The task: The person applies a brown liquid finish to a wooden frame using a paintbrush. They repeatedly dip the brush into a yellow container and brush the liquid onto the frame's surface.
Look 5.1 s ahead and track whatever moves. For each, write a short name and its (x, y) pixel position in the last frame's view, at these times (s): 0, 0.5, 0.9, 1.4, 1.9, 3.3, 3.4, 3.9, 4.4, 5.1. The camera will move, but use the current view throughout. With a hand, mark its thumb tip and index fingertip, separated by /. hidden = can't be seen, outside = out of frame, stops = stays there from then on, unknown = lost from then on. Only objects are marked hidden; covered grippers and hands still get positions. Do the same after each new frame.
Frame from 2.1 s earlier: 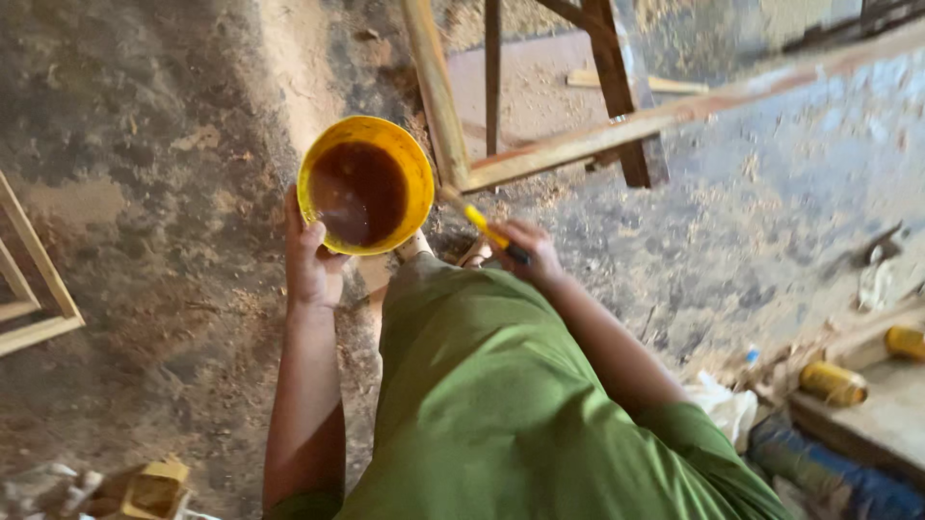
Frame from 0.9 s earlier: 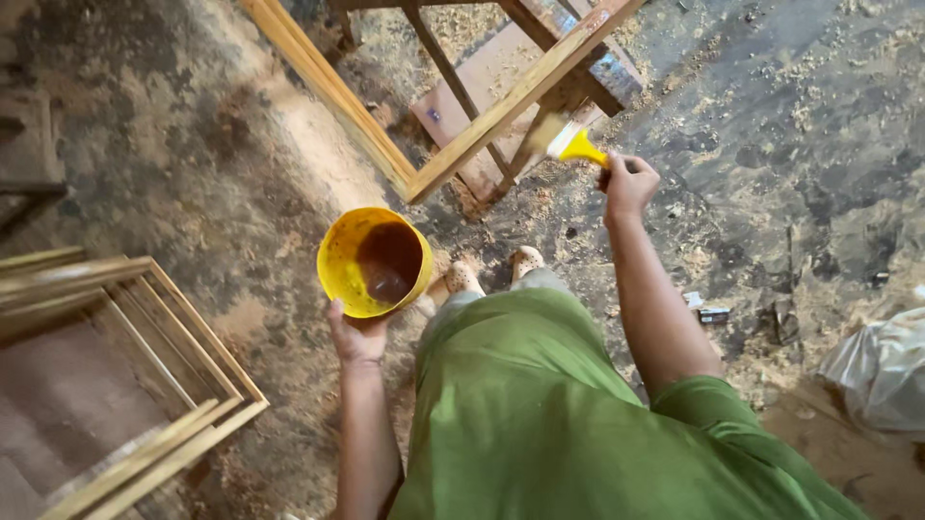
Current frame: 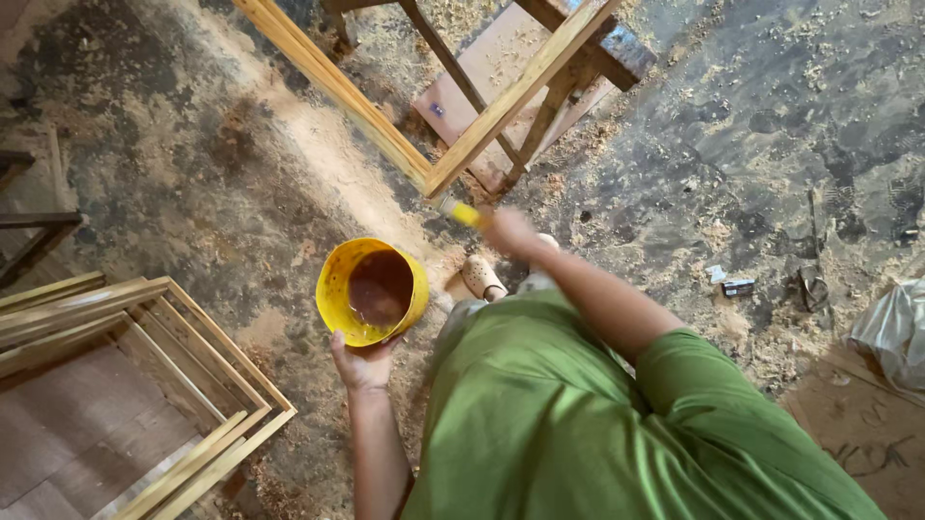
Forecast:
yellow plastic container: (371, 292) (376, 286) (387, 277) (420, 254) (493, 225) (523, 202) (519, 199) (508, 230) (499, 249) (465, 276)
yellow-handled paintbrush: (464, 214) (487, 182) (555, 125) (513, 187) (570, 211) (576, 138) (582, 114) outside (553, 130) (484, 193)
left hand: (335, 332)/(348, 299) (339, 329)/(351, 294) (350, 316)/(358, 278) (387, 290)/(393, 262) (473, 247)/(440, 211) (493, 230)/(490, 208) (490, 227)/(492, 208) (488, 268)/(491, 245) (483, 290)/(474, 260) (451, 322)/(443, 286)
right hand: (489, 216)/(494, 230) (501, 209)/(509, 190) (569, 147)/(565, 137) (535, 209)/(524, 194) (603, 214)/(603, 219) (611, 157)/(595, 144) (611, 133)/(595, 118) (704, 21)/(704, 5) (577, 143)/(577, 148) (513, 203)/(500, 193)

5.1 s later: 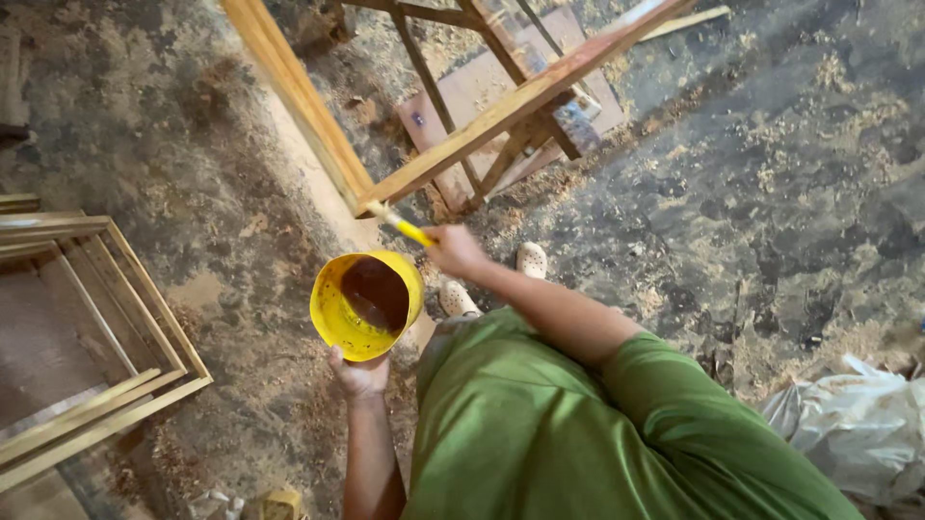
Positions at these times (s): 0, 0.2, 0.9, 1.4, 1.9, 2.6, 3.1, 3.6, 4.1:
yellow plastic container: (366, 305) (348, 310) (377, 253) (457, 173) (499, 132) (509, 138) (519, 126) (530, 134) (545, 162)
yellow-handled paintbrush: (406, 228) (504, 165) (532, 129) (657, 29) outside outside (613, 100) (763, 5) (650, 110)
left hand: (336, 348)/(344, 308) (316, 351)/(330, 313) (335, 286)/(349, 256) (418, 204)/(426, 176) (463, 164)/(467, 141) (471, 167)/(475, 146) (479, 149)/(480, 129) (489, 155)/(496, 138) (515, 183)/(498, 153)
right hand: (431, 244)/(422, 231) (508, 190)/(512, 182) (545, 148)/(542, 145) (673, 73)/(676, 75) outside outside (624, 128)/(625, 119) (745, 43)/(751, 34) (684, 141)/(663, 123)

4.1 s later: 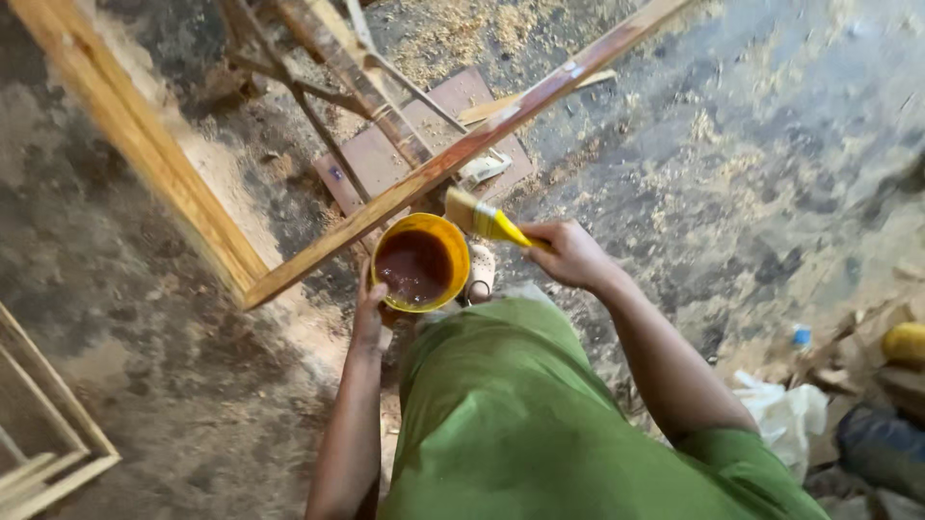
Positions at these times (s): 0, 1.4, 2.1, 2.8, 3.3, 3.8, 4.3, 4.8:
yellow plastic container: (419, 263) (376, 269) (215, 194) (119, 212) (125, 230) (110, 227) (124, 235) (119, 230)
yellow-handled paintbrush: (499, 225) (424, 237) (362, 107) (436, 166) (328, 200) (426, 134) (377, 198) (294, 203)
left hand: (388, 289)/(377, 253) (335, 300)/(324, 261) (157, 233)/(170, 209) (44, 247)/(96, 216) (59, 271)/(106, 243) (38, 265)/(91, 235) (56, 275)/(107, 244) (47, 270)/(100, 239)
right hand: (528, 254)/(512, 235) (448, 240)/(438, 227) (377, 77)/(375, 81) (430, 152)/(445, 154) (323, 205)/(339, 211) (411, 125)/(426, 128) (372, 190)/(387, 193) (289, 210)/(296, 213)

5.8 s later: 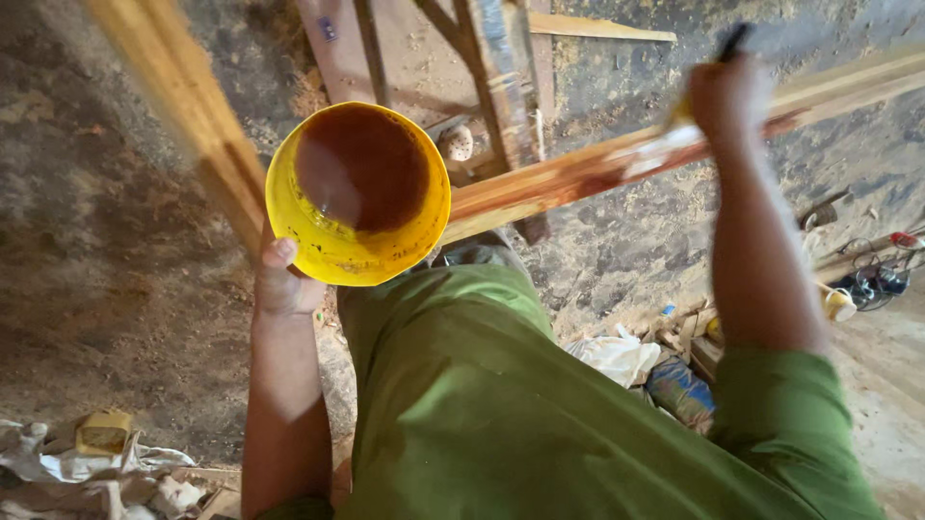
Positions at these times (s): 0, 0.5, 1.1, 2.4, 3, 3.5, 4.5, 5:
yellow plastic container: (357, 194) (430, 166) (461, 154) (581, 146) (570, 127) (525, 138) (513, 137) (533, 120)
yellow-handled paintbrush: (691, 101) (574, 128) (611, 118) (634, 146) (615, 134) (644, 138) (745, 98) (599, 108)
left hand: (290, 242)/(306, 177) (373, 215)/(374, 155) (409, 197)/(410, 142) (568, 175)/(503, 99) (546, 160)/(514, 83) (483, 166)/(458, 106) (488, 171)/(441, 103) (511, 150)/(458, 85)
right hand: (662, 97)/(674, 115) (571, 106)/(579, 112) (619, 98)/(626, 110) (634, 147)/(645, 140) (639, 125)/(639, 129) (654, 133)/(650, 120) (750, 73)/(760, 86) (609, 115)/(617, 111)

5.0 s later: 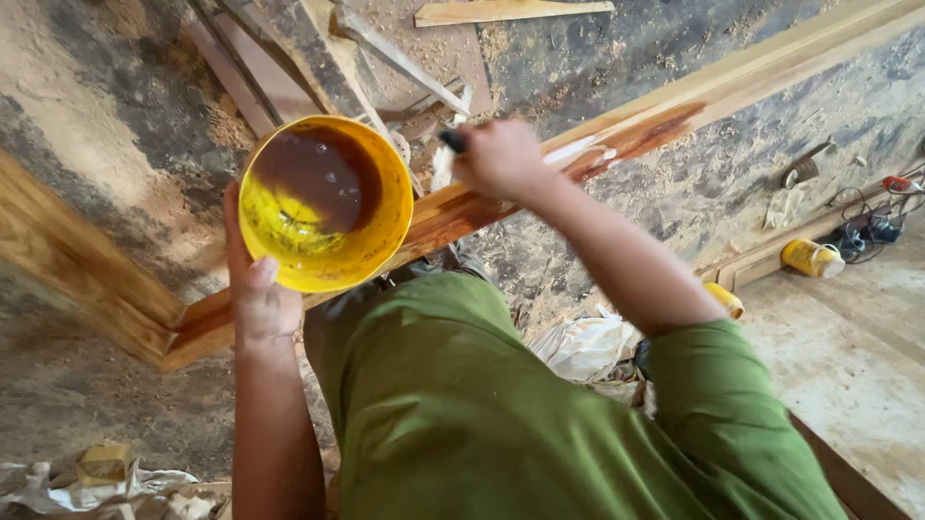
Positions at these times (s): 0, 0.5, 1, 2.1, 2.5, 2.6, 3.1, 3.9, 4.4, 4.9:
yellow plastic container: (325, 204) (334, 203) (325, 210) (277, 260) (245, 289) (244, 291) (289, 274) (556, 120) (586, 108) (574, 103)
yellow-handled paintbrush: (460, 143) (714, 56) (425, 148) (427, 148) (475, 150) (525, 134) (453, 172) (611, 86) (670, 50) outside
left hand: (273, 259)/(240, 175) (280, 256)/(247, 174) (271, 270)/(242, 187) (219, 337)/(196, 248) (179, 364)/(172, 263) (177, 362)/(169, 261) (231, 337)/(211, 238) (527, 179)/(508, 125) (557, 157)/(526, 104) (551, 147)/(495, 72)
right hand: (470, 151)/(482, 142) (731, 12)/(731, 5) (423, 119)/(437, 127) (434, 129)/(445, 140) (472, 125)/(492, 133) (524, 108)/(543, 114) (460, 151)/(473, 161) (623, 69)/(638, 74) (681, 38)/(689, 39) outside

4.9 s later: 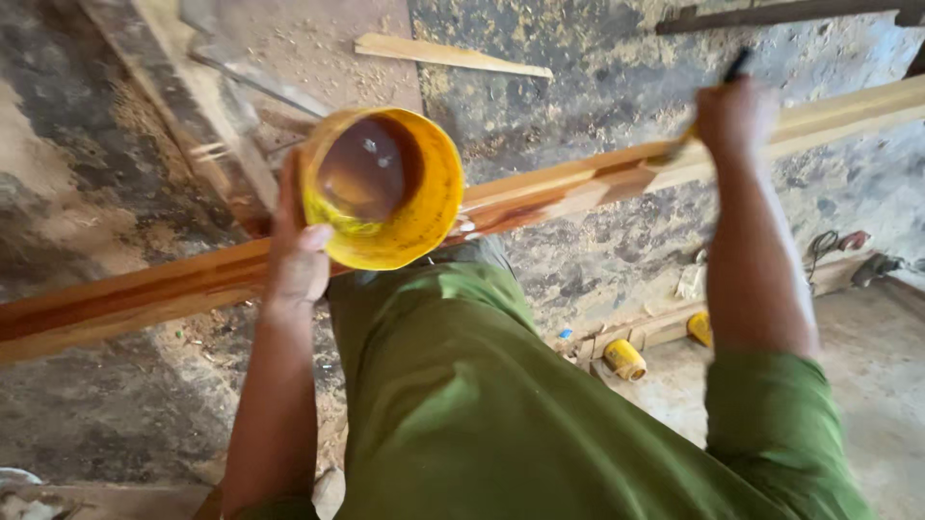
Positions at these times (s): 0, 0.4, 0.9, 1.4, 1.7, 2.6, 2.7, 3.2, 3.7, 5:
yellow plastic container: (380, 188) (392, 184) (422, 190) (472, 177) (529, 172) (496, 256) (483, 251) (437, 243) (430, 241) (682, 158)
yellow-handled paintbrush: (695, 127) (504, 218) (509, 207) (620, 221) (677, 204) (637, 193) (753, 191) (549, 226) (542, 243) (901, 142)
left hand: (332, 231)/(313, 141) (365, 223)/(321, 134) (404, 225)/(351, 130) (431, 201)/(402, 122) (494, 216)/(469, 140) (464, 321)/(458, 251) (447, 310)/(445, 247) (389, 301)/(392, 232) (369, 311)/(372, 246) (665, 216)/(644, 146)
right hand: (704, 98)/(711, 108) (530, 225)/(540, 219) (529, 209)/(531, 204) (655, 222)/(654, 219) (708, 206)/(712, 210) (649, 196)/(651, 189) (754, 186)/(749, 191) (562, 239)/(572, 227) (550, 248)/(557, 243) (920, 143)/(919, 143)

